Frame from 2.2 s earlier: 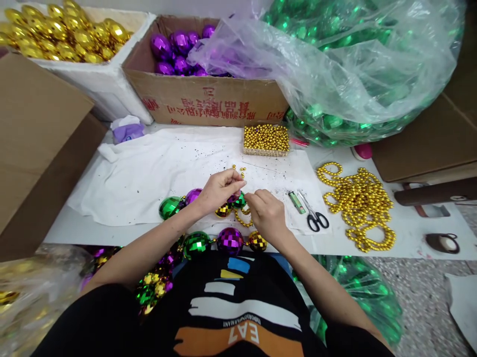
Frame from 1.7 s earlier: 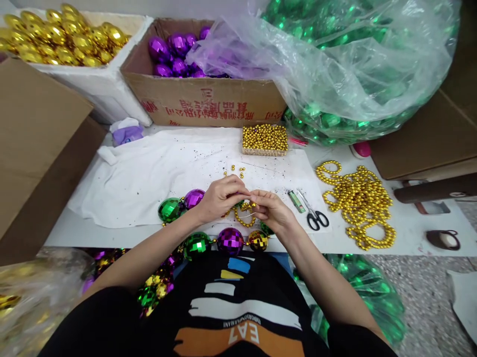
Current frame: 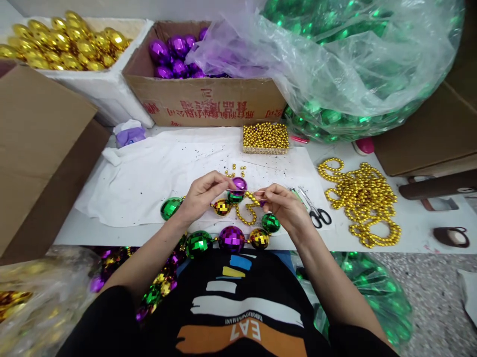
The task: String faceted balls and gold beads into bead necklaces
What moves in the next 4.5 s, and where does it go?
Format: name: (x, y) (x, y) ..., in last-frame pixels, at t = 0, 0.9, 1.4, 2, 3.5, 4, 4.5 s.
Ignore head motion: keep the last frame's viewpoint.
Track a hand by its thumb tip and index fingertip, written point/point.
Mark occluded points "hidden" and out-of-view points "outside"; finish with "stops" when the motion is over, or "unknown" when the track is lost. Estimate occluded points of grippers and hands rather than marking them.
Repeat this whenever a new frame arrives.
necklace of purple, green and gold faceted balls with gold beads: (224, 218) (218, 217) (219, 211) (215, 212) (184, 208) (175, 170) (173, 176)
left hand: (230, 186)/(229, 190) (242, 225)/(234, 235) (238, 222)/(232, 232) (211, 194)/(209, 203) (102, 57)/(97, 96) unknown
right hand: (263, 194)/(265, 197) (255, 209)/(258, 215) (253, 221)/(240, 222) (238, 190)/(230, 192) (168, 19)/(191, 60) outside outside

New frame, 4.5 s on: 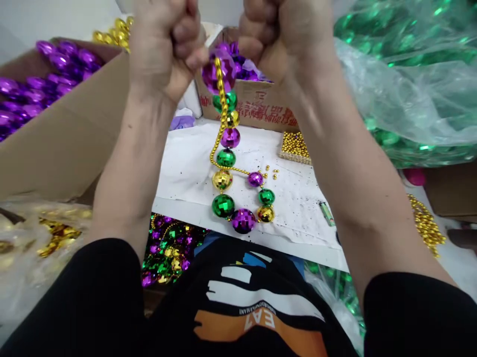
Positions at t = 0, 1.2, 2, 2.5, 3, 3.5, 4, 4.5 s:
necklace of purple, green and gold faceted balls with gold beads: (231, 159) (240, 166) (248, 164) (252, 169) (251, 175) (255, 179) (217, 191) (218, 213)
right hand: outside (245, 139)/(245, 148) (263, 147)/(258, 157) (269, 143)/(269, 153) (262, 139)/(263, 151) (237, 135)/(244, 147) (209, 104)/(233, 105) (242, 152)/(244, 165)

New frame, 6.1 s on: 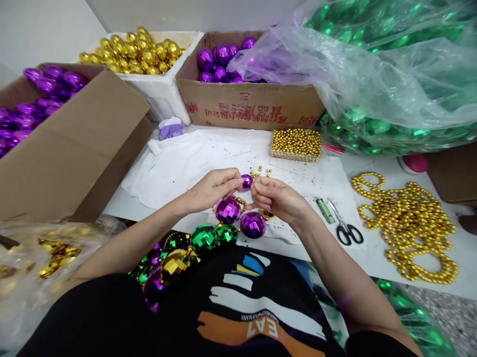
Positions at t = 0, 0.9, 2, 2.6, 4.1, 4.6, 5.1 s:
necklace of purple, green and gold faceted balls with gold beads: (220, 226) (229, 226) (262, 241) (285, 239) outside (441, 145) (364, 140)
left hand: (245, 181)/(238, 191) (263, 195)/(244, 191) (253, 79)/(245, 124) (278, 227)/(293, 238) unknown
right hand: (252, 185)/(255, 193) (249, 163)/(256, 170) (274, 117)/(270, 159) (312, 240)/(295, 252) unknown

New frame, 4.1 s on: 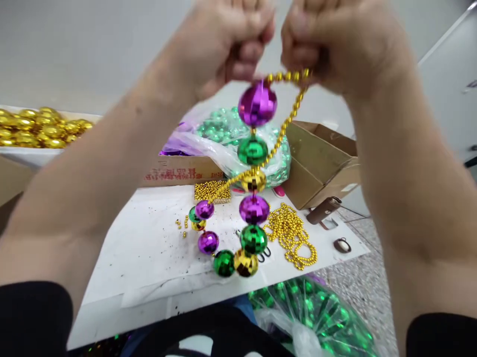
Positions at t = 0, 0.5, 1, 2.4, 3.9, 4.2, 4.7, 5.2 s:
necklace of purple, green and gold faceted balls with gold beads: (244, 193) (223, 195) (204, 196) (191, 250) (192, 251) (183, 254) (189, 253) (191, 251)

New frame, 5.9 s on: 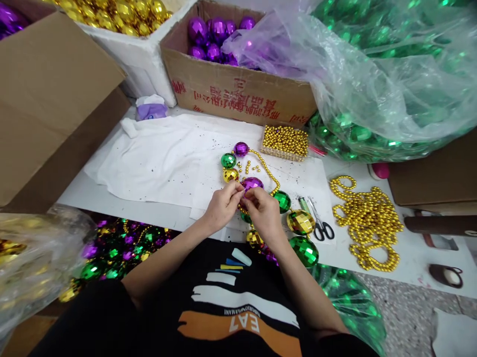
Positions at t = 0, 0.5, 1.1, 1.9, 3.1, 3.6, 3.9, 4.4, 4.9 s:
left hand: (244, 193)/(243, 194) (241, 195)/(241, 182) (246, 197)/(243, 201) (252, 192)/(248, 194) (244, 175)/(252, 192) (259, 209)/(264, 205) (261, 206)/(254, 210) (261, 199)/(254, 197) (255, 195)/(255, 200)
right hand: (245, 197)/(243, 200) (244, 199)/(238, 204) (251, 202)/(253, 205) (259, 207)/(249, 202) (262, 210)/(262, 211) (261, 209)/(261, 210) (258, 206)/(260, 207) stops

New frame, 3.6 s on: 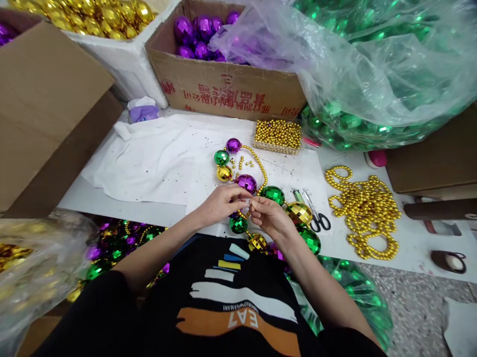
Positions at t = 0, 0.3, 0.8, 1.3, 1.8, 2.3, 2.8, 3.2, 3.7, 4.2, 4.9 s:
left hand: (249, 203)/(254, 199) (250, 199)/(244, 204) (249, 193)/(242, 191) (244, 189)/(244, 194) (248, 186)/(245, 189) (221, 185)/(219, 192) (220, 198)/(213, 207) (226, 200)/(220, 208) (227, 194)/(220, 202) (258, 189)/(253, 189) (258, 192)/(253, 192)
right hand: (249, 202)/(251, 204) (247, 199)/(250, 201) (247, 199)/(248, 200) (245, 197)/(247, 201) (244, 190)/(245, 190) (268, 204)/(270, 205) (274, 208)/(275, 212) (275, 209)/(278, 215) (270, 207)/(273, 214) (260, 191)/(262, 196) (258, 176)/(258, 181)

